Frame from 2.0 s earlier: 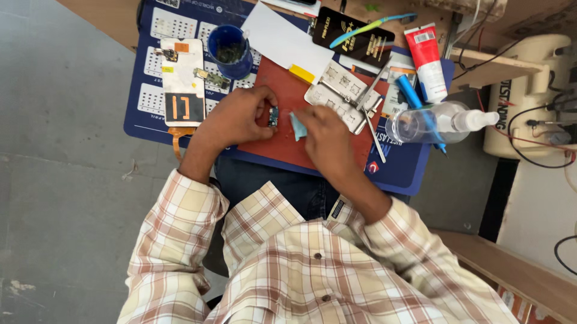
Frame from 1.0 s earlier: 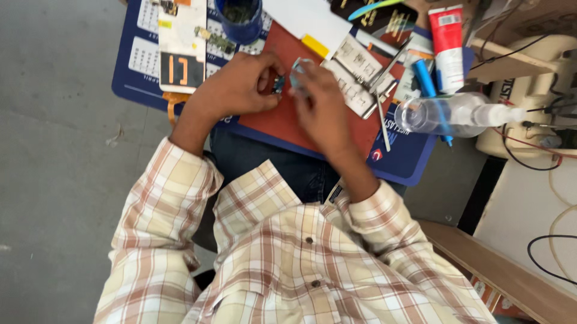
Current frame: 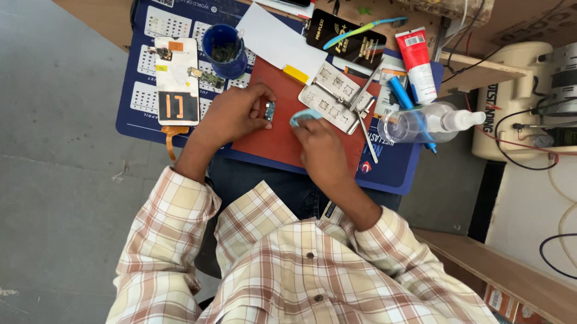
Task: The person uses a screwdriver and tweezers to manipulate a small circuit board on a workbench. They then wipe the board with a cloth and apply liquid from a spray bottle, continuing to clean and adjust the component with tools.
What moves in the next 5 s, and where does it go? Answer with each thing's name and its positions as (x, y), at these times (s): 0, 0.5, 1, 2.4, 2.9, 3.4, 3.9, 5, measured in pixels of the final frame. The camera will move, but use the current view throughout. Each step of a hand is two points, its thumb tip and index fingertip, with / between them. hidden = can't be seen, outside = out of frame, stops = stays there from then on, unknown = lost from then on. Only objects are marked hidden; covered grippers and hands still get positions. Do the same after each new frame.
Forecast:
small blue circuit board: (270, 112) (284, 111) stops
light blue cloth: (305, 117) (293, 129) (308, 114) (326, 150) (323, 157) (327, 157) (323, 157) (307, 134)
left hand: (270, 129)/(271, 101) (303, 147)/(313, 91) (301, 126)/(307, 113) (325, 160)/(330, 156) (314, 163)/(324, 164) (321, 165)/(329, 163) (318, 163)/(325, 164) (319, 136)/(313, 99)
right hand: (309, 144)/(293, 127) (296, 146)/(293, 134) (323, 136)/(340, 89) (305, 152)/(335, 82) (299, 160)/(327, 87) (303, 160)/(339, 84) (299, 174)/(335, 88) (314, 141)/(315, 123)

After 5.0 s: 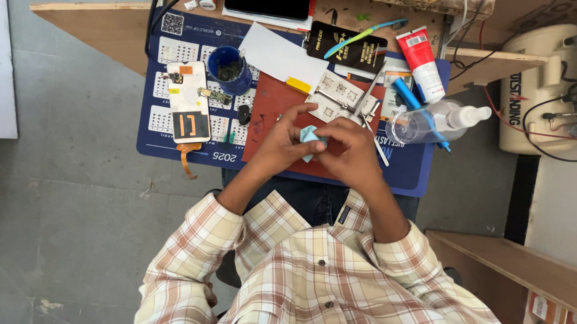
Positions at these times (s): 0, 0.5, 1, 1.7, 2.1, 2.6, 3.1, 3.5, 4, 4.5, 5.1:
small blue circuit board: (279, 119) (279, 119) (287, 127) (292, 128) (296, 131) stops
light blue cloth: (309, 141) (381, 36) stops
metal tweezers: (371, 88) (371, 88) (371, 88) (371, 88) (371, 88) (371, 88) (371, 88) (371, 88) (371, 88) (366, 94) (360, 94)
metal tweezers: (380, 148) (380, 148) (380, 148) (380, 148) (380, 148) (380, 148) (392, 151) (394, 151) (397, 146) (402, 144) (399, 152)
left hand: (322, 143)/(314, 106) (277, 147)/(276, 111) (284, 145)/(284, 120) (287, 144)/(286, 121) (291, 146)/(291, 125) stops
right hand: (317, 147)/(317, 130) (344, 116)/(381, 77) (330, 129)/(356, 87) (326, 133)/(348, 89) (325, 133)/(347, 89) (326, 134)/(346, 90) (331, 130)/(349, 91) (332, 129)/(350, 93) (333, 128)/(349, 95) (352, 128)/(352, 102) (349, 122)/(355, 105)

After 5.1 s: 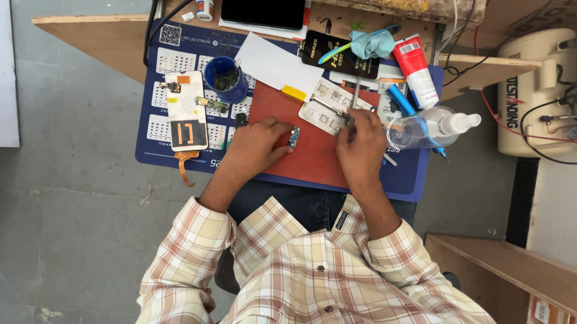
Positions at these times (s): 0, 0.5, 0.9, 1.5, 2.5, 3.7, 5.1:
metal tweezers: (355, 99) (352, 95) (351, 97) (360, 102) (297, 136) (354, 149) (266, 91)
metal tweezers: (389, 158) (384, 149) (379, 142) stops
blue plastic cup: (225, 79) (225, 79) (225, 79) (225, 79) (225, 79) (225, 79) (233, 92)
left hand: (290, 152)/(290, 129) (290, 150)/(291, 127) (290, 150)/(290, 126) (291, 151)/(291, 127) (278, 123)/(279, 124) (283, 123)/(286, 121) (252, 99)/(233, 77)
right hand: (345, 127)/(350, 110) (350, 115)/(356, 109) (352, 118)/(358, 108) (378, 125)/(390, 123) (322, 153)/(327, 149) (336, 145)/(339, 142) (250, 78)/(254, 74)

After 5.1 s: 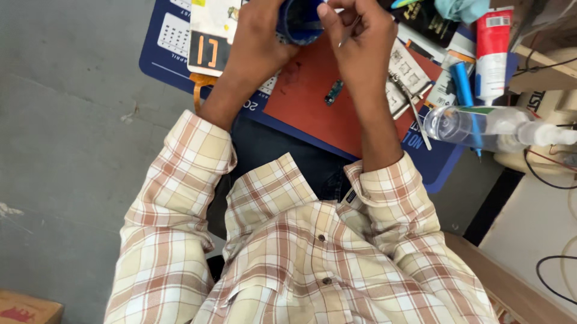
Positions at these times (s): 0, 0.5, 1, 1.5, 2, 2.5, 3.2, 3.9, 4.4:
light blue cloth: (462, 9) hidden hidden hidden hidden hidden (315, 74) (293, 50) (316, 54)
metal tweezers: (348, 32) (374, 57) (403, 150) (415, 154) (414, 156) (414, 151) (407, 155) stops
flat metal blade tool: hidden (332, 30) (372, 110) (384, 114) (393, 107) (394, 103) (385, 109) stops
blue plastic cup: (301, 20) hidden hidden hidden outside stops
right hand: (323, 6)/(329, 2) (349, 31)/(352, 39) (382, 125)/(386, 124) (395, 132)/(402, 131) (403, 128)/(409, 131) (402, 123)/(407, 126) (394, 126)/(401, 129) stops

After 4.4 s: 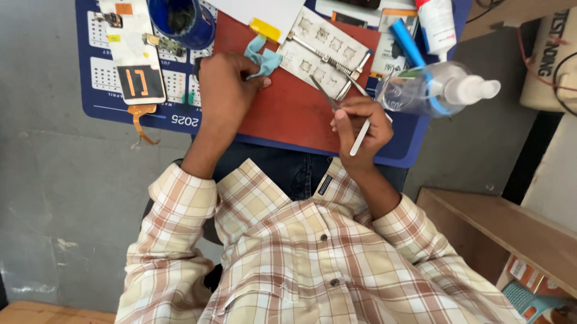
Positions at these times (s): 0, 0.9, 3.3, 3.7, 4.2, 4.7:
light blue cloth: (262, 59) (268, 72) (286, 82) (291, 90) (268, 74) (213, 66)
metal tweezers: (361, 136) (371, 130) outside (330, 127) (351, 146) (341, 137)
flat metal blade tool: (325, 95) (334, 88) hidden hidden (330, 119) (305, 110)
left hand: (269, 82)/(257, 70) (266, 78)/(257, 70) (285, 90)/(269, 90) (286, 93)/(272, 88) (259, 73)/(254, 74) (273, 120)/(279, 78)
right hand: (341, 110)/(348, 111) (348, 108)/(355, 106) outside (325, 106)/(331, 105) (343, 128)/(348, 128) (325, 123)/(320, 116)

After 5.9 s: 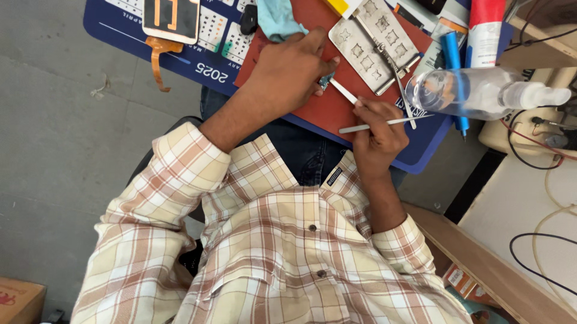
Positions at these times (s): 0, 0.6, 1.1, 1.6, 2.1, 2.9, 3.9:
left hand: (323, 85)/(333, 63) (326, 84)/(331, 70) (317, 96)/(334, 67) (318, 95)/(332, 68) (317, 94)/(333, 68) (316, 94)/(325, 64) (312, 89)/(320, 68)

